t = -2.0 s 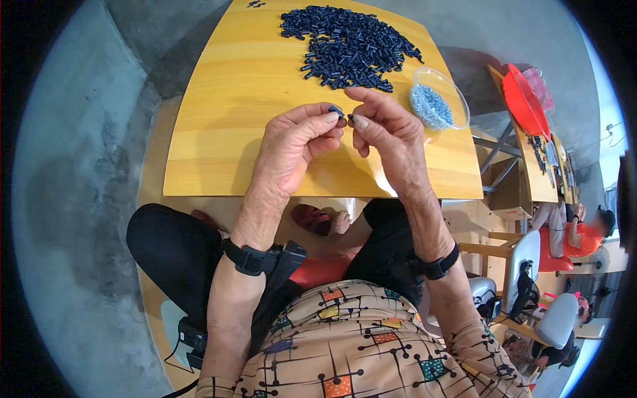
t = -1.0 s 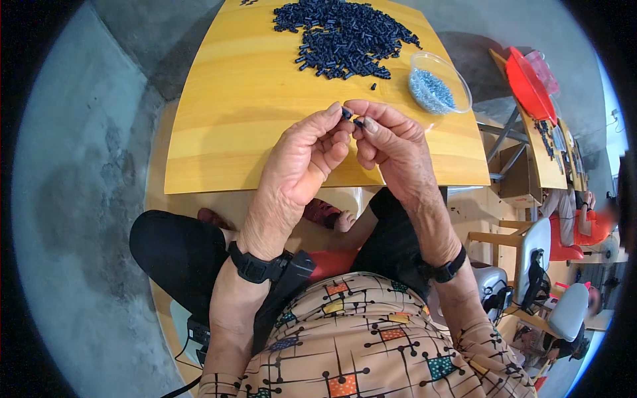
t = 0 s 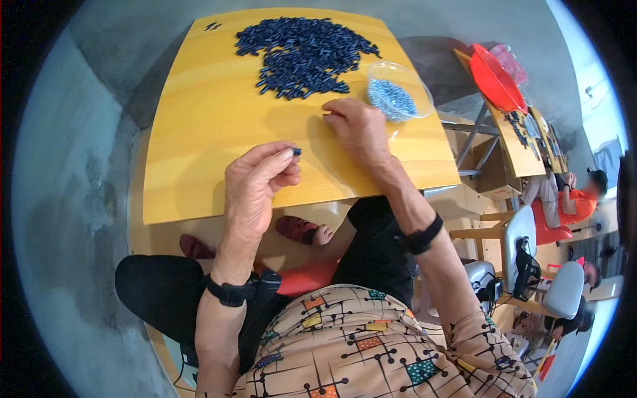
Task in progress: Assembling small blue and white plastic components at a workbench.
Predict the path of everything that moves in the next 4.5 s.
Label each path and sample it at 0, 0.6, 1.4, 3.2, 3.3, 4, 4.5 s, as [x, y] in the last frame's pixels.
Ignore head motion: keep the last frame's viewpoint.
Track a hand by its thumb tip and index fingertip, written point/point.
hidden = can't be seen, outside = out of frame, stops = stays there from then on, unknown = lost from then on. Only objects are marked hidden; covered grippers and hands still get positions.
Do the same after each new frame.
dark blue plastic sleeve: [297, 151] [297, 156] [316, 158] [306, 156] [306, 156] [309, 162] [307, 161]
left hand: [285, 153]/[291, 146] [285, 157]/[292, 145] [308, 161]/[313, 153] [291, 161]/[300, 147] [292, 161]/[301, 147] [301, 169]/[303, 152] [297, 168]/[298, 154]
right hand: [331, 117]/[330, 109] [400, 76]/[396, 71] [393, 100]/[391, 96] [326, 152]/[320, 141] [325, 153]/[319, 141] [321, 162]/[319, 151] [316, 166]/[313, 151]

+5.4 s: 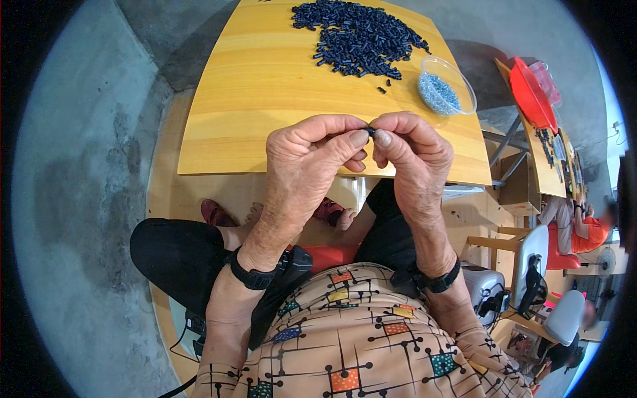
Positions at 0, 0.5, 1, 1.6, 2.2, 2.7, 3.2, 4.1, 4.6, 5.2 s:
dark blue plastic sleeve: [369, 131] [376, 138] [375, 147] [357, 133] [358, 140] [331, 121] [326, 113] [334, 123] [338, 129] [342, 138]
dark blue plastic plug: [381, 90] [381, 90] [381, 90] [381, 90] [381, 90] [381, 90] [381, 92] [350, 129] [348, 132] [348, 141]
tiny translucent light blue insert: [374, 132] [383, 139] [380, 147] [361, 133] [362, 140] [334, 121] [329, 113] hidden hidden hidden
left hand: [361, 135]/[362, 124] [364, 140]/[367, 131] [365, 145]/[370, 140] [346, 131]/[352, 128] [349, 138]/[353, 130] [322, 125]/[328, 117] [313, 113]/[322, 106] unknown
right hand: [378, 133]/[376, 126] [391, 139]/[384, 128] [387, 143]/[381, 134] [376, 133]/[362, 122] [369, 138]/[361, 125] [386, 91]/[385, 85] [385, 91]/[387, 89] [360, 130]/[355, 120] [356, 132]/[355, 127] [350, 142]/[355, 135]

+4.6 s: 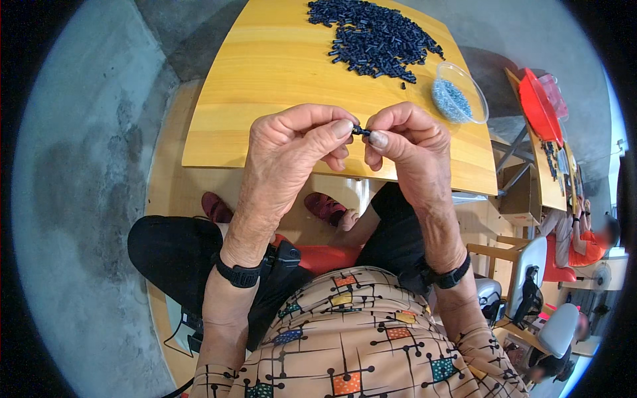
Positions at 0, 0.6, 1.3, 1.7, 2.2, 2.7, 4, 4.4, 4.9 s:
dark blue plastic sleeve: [356, 129] [359, 139] [360, 137] [355, 133] [350, 118] [342, 114] [355, 133] [359, 133] [362, 134]
dark blue plastic plug: [365, 133] [363, 144] [365, 143] [360, 144] [364, 130] [356, 126] [375, 144] [382, 144] [380, 145]
left hand: [344, 126]/[351, 120] [351, 133]/[353, 129] [345, 130]/[358, 124] [339, 128]/[354, 126] [354, 128]/[356, 119] [346, 125]/[345, 117] [351, 136]/[354, 124] [354, 132]/[364, 123] [357, 134]/[363, 125]
right hand: [374, 134]/[373, 129] [368, 144]/[372, 138] [367, 155]/[353, 110] [363, 165]/[345, 113] [357, 142]/[362, 107] [362, 127]/[354, 130] [367, 150]/[370, 135] [370, 153]/[380, 129] [373, 151]/[376, 120]

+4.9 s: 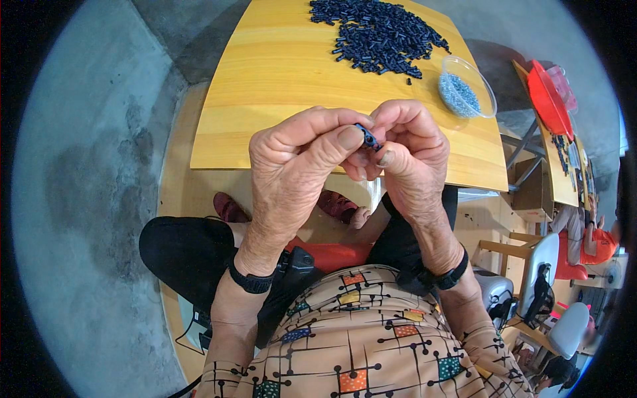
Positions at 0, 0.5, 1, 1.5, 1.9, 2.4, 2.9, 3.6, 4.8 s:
dark blue plastic sleeve: [363, 132] [367, 136] [364, 132] [374, 127] [375, 134] [377, 144] [419, 227] hidden hidden
dark blue plastic plug: [374, 144] [373, 145] [370, 144] [379, 137] [390, 158] [407, 195] [428, 250] hidden hidden
left hand: [357, 133]/[364, 124] [355, 129]/[362, 112] [357, 127]/[328, 74] [350, 121]/[374, 136] [364, 129]/[374, 142] [374, 150]/[389, 161] [395, 177]/[414, 192] [362, 144]/[381, 152] [376, 122]/[391, 123]
right hand: [375, 150]/[378, 117] [370, 155]/[369, 96] [369, 153]/[349, 110] [377, 153]/[362, 108] [359, 152]/[349, 115] [377, 193]/[349, 147] [407, 287]/[372, 207] [382, 150]/[355, 153] [519, 126]/[522, 121]

